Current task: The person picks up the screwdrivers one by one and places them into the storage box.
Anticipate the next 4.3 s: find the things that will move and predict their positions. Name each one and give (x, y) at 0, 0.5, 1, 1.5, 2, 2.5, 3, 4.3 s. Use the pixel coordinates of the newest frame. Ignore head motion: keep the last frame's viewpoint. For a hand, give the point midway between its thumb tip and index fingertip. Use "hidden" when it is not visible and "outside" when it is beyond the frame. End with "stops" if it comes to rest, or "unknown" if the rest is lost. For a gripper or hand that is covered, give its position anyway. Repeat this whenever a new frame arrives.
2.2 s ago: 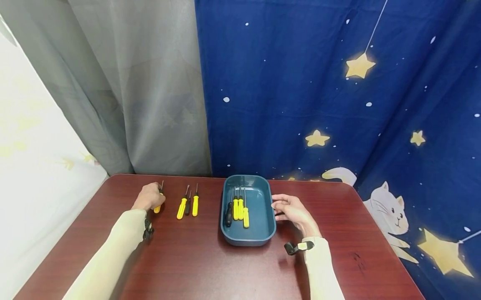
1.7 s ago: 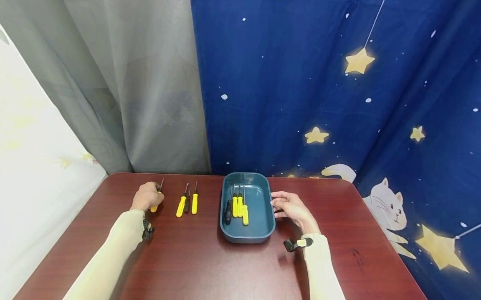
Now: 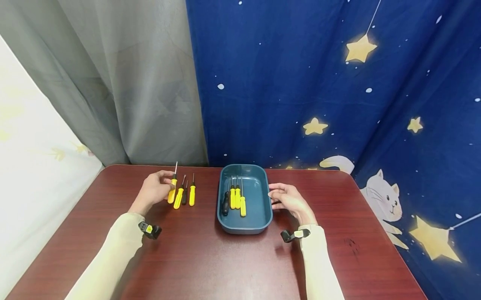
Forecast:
yellow-handled screwdriver: (174, 182) (182, 181) (194, 181) (206, 182) (215, 180) (221, 178) (228, 180) (245, 186)
left hand: (169, 180) (177, 178) (190, 179) (201, 179) (211, 178) (216, 176) (225, 178) (242, 186)

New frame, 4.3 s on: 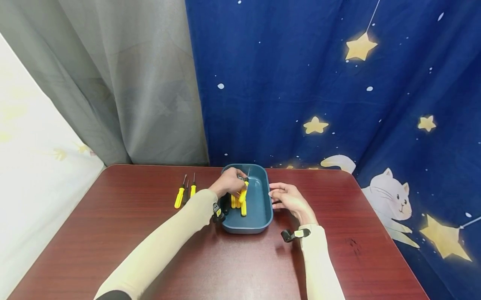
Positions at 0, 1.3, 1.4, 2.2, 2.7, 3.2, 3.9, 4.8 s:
yellow-handled screwdriver: (246, 185) (254, 192) (255, 192) (259, 197) (261, 199) (261, 199) (259, 198) (257, 196)
left hand: (242, 185) (249, 192) (250, 191) (256, 195) (257, 196) (257, 195) (257, 193) (257, 187)

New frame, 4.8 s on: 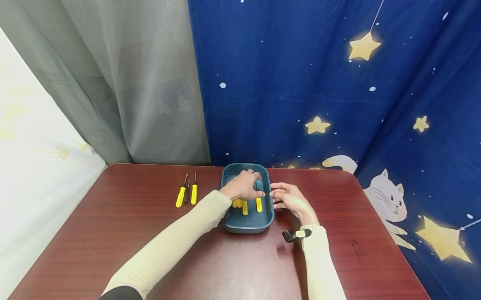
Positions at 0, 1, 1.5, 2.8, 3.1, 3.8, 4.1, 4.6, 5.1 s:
left hand: (259, 187) (240, 171) (221, 165) (183, 177) (179, 183) (178, 191) (177, 190) (176, 188) (180, 184)

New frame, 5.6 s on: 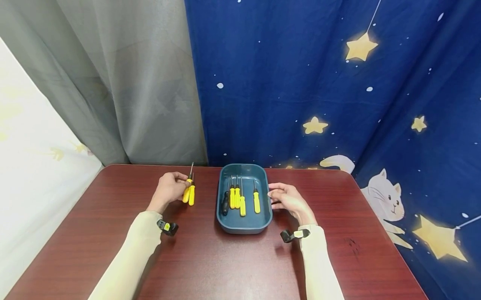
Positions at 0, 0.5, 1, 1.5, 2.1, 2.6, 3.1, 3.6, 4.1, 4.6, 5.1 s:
yellow-handled screwdriver: (189, 182) (200, 180) (211, 180) (223, 182) (232, 184) (241, 187) (246, 188) (249, 195) (251, 197) (252, 202) (253, 203)
left hand: (184, 182) (195, 180) (206, 180) (218, 182) (228, 184) (235, 188) (237, 189) (243, 190) (249, 191) (253, 190) (255, 191)

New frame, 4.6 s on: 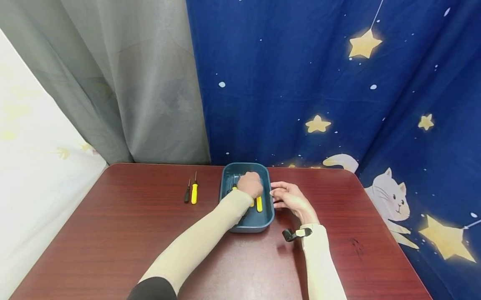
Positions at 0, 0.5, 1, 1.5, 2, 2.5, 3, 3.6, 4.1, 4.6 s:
left hand: (255, 189) (257, 190) (255, 189) (254, 189) (254, 182) (251, 179) unknown

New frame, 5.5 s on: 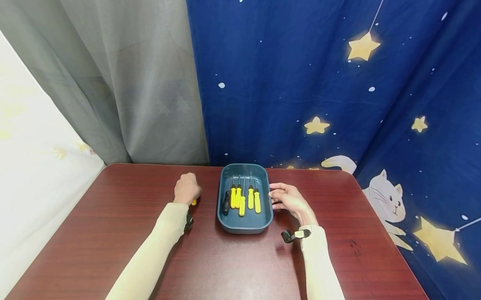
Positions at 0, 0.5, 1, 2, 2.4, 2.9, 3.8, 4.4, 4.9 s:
yellow-handled screwdriver: (195, 195) (195, 188) (198, 182) (211, 176) (223, 177) (233, 179) (246, 185) (254, 186) (256, 191)
left hand: (191, 190) (190, 188) (193, 183) (208, 174) (217, 174) (229, 176) (242, 181) (249, 185) (253, 192)

